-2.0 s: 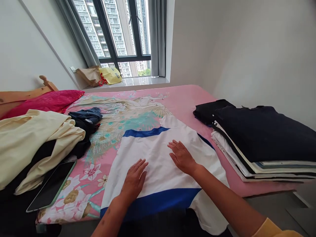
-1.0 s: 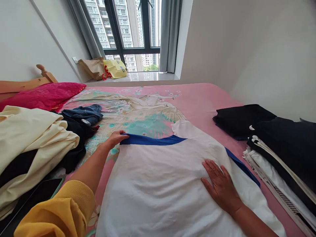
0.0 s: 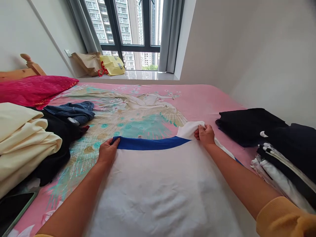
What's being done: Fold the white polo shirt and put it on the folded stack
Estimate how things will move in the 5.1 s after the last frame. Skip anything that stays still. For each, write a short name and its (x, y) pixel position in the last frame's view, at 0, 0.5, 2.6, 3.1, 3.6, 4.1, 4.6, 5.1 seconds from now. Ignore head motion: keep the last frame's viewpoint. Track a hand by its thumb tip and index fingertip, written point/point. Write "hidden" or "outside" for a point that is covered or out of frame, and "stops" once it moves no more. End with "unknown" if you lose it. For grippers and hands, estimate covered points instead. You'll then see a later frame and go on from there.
white polo shirt with blue panels: (168, 191) (171, 197) (170, 185) (175, 190) (170, 188) (173, 187) (171, 188) (180, 194)
left hand: (120, 139)/(120, 139) (126, 141)/(119, 136) (155, 168)/(149, 155) (158, 186)/(154, 168) (275, 234)/(258, 202) (163, 197)/(159, 180) (231, 195)/(221, 175) (115, 213)/(112, 192)

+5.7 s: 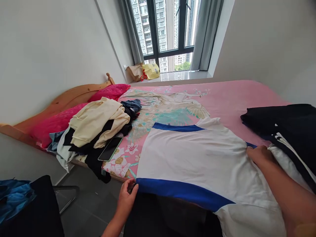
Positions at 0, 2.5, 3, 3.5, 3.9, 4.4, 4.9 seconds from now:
white polo shirt with blue panels: (197, 158) (196, 160) (196, 160) (196, 160) (191, 157) (192, 157) (194, 159)
left hand: (138, 183)/(135, 179) (161, 153)/(158, 144) (139, 167)/(135, 157) (152, 180)/(152, 167) (145, 187)/(137, 176) (145, 189)/(145, 184) (142, 198)/(140, 184)

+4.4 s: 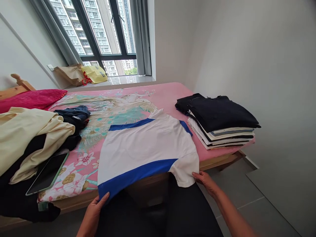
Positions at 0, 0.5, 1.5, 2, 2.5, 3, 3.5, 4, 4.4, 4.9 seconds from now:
white polo shirt with blue panels: (149, 145) (150, 145) (146, 137) (146, 135) (145, 136) (147, 140) (148, 140) (148, 145) stops
left hand: (109, 192)/(109, 190) (106, 200)/(103, 191) (111, 151)/(107, 151) (106, 161)/(99, 167) (105, 159)/(100, 166) (105, 163)/(99, 169) (107, 164)/(101, 169) (101, 175)/(96, 181) (98, 176)/(96, 177) (96, 176)/(93, 177)
right hand: (193, 172)/(191, 171) (196, 182)/(194, 184) (182, 121)/(183, 125) (184, 138)/(186, 138) (185, 136)/(186, 136) (185, 141)/(187, 142) (185, 141)/(187, 143) (190, 149)/(192, 150) (195, 150)/(196, 148) (199, 150)/(196, 147)

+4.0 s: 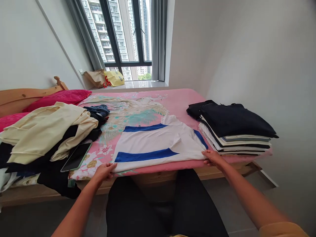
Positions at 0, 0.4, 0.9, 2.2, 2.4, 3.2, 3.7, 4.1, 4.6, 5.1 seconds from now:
left hand: (119, 163)/(114, 168) (116, 163)/(113, 165) (115, 163)/(111, 164) (133, 164)/(129, 156) (133, 161)/(130, 155) (163, 136)/(162, 132) (175, 147)/(174, 140) (175, 146)/(173, 139) (181, 143)/(179, 136) (176, 144)/(172, 135)
right hand: (200, 151)/(202, 153) (206, 153)/(206, 152) (209, 153)/(207, 150) (178, 166)/(177, 156) (179, 161)/(177, 154) (175, 156)/(175, 147) (181, 144)/(183, 137) (181, 143)/(184, 136) (180, 136)/(178, 133) (176, 137)/(179, 131)

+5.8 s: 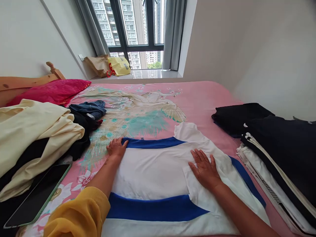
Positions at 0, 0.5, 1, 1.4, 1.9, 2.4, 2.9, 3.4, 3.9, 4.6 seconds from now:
white polo shirt with blue panels: (170, 181) (170, 181) (170, 177) (164, 182) (168, 202) (172, 204) (173, 205) (172, 202) (173, 204) (172, 196)
left hand: (127, 141)/(123, 138) (127, 141)/(129, 135) (127, 142)/(130, 136) (119, 144)/(123, 143) (108, 186)/(116, 181) (107, 188)/(115, 182) (99, 198)/(108, 187) (108, 190)/(115, 187) (112, 189)/(119, 184) (140, 171)/(135, 158)
right hand: (191, 163)/(192, 151) (185, 140)/(184, 134) unknown

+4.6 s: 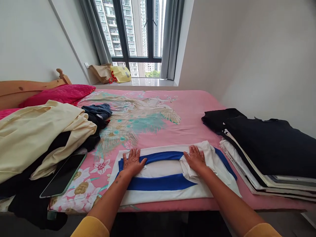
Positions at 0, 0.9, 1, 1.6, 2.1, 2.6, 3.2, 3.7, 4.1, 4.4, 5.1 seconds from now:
white polo shirt with blue panels: (170, 172) (170, 172) (170, 172) (170, 172) (170, 172) (170, 172) (170, 172) (170, 172) (170, 172) (170, 172) (165, 169)
left hand: (144, 159)/(140, 150) (138, 157)/(133, 148) (138, 158)/(132, 148) (138, 177)/(137, 162) (139, 181)/(138, 164) (139, 173)/(138, 161) (147, 161)/(146, 152) (133, 159)/(131, 151) (133, 173)/(131, 160) (129, 171)/(128, 160) (196, 160)/(200, 160)
right hand: (184, 152)/(188, 147) (192, 150)/(202, 143) (191, 151)/(201, 144) (170, 171)/(170, 157) (158, 170)/(161, 158) (162, 167)/(163, 155) (156, 159)/(158, 150) (160, 157)/(165, 149) (164, 167)/(165, 155) (169, 170)/(167, 160) (219, 173)/(216, 171)

